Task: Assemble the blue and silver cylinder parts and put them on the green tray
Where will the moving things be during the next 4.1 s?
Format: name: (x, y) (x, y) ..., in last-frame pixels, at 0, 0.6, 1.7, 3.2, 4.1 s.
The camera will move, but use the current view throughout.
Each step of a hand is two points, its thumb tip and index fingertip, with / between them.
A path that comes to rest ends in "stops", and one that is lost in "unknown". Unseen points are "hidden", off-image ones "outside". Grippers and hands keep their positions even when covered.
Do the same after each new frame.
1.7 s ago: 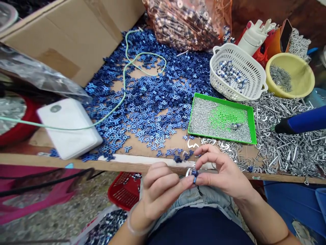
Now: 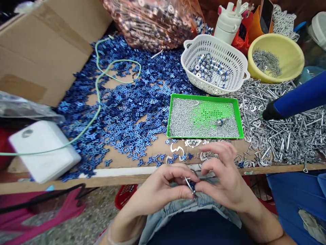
small blue Y-shaped part: (193, 186) (178, 168) (168, 180) (187, 158) (188, 158)
curved silver metal piece: (188, 184) (172, 168) (158, 183) hidden hidden
blue and silver cylinder assembly: (221, 122) (220, 122) (186, 182) (190, 162) (191, 161)
blue electric screwdriver: (299, 97) (299, 97) hidden (312, 70) (288, 64)
left hand: (198, 193)/(200, 185) (178, 170)/(181, 162) (173, 184)/(177, 172) (190, 157)/(192, 159) (192, 158)/(193, 160)
right hand: (197, 179)/(201, 176) (229, 118)/(225, 117) (193, 196)/(187, 179) (268, 86)/(279, 77) (230, 92)/(248, 81)

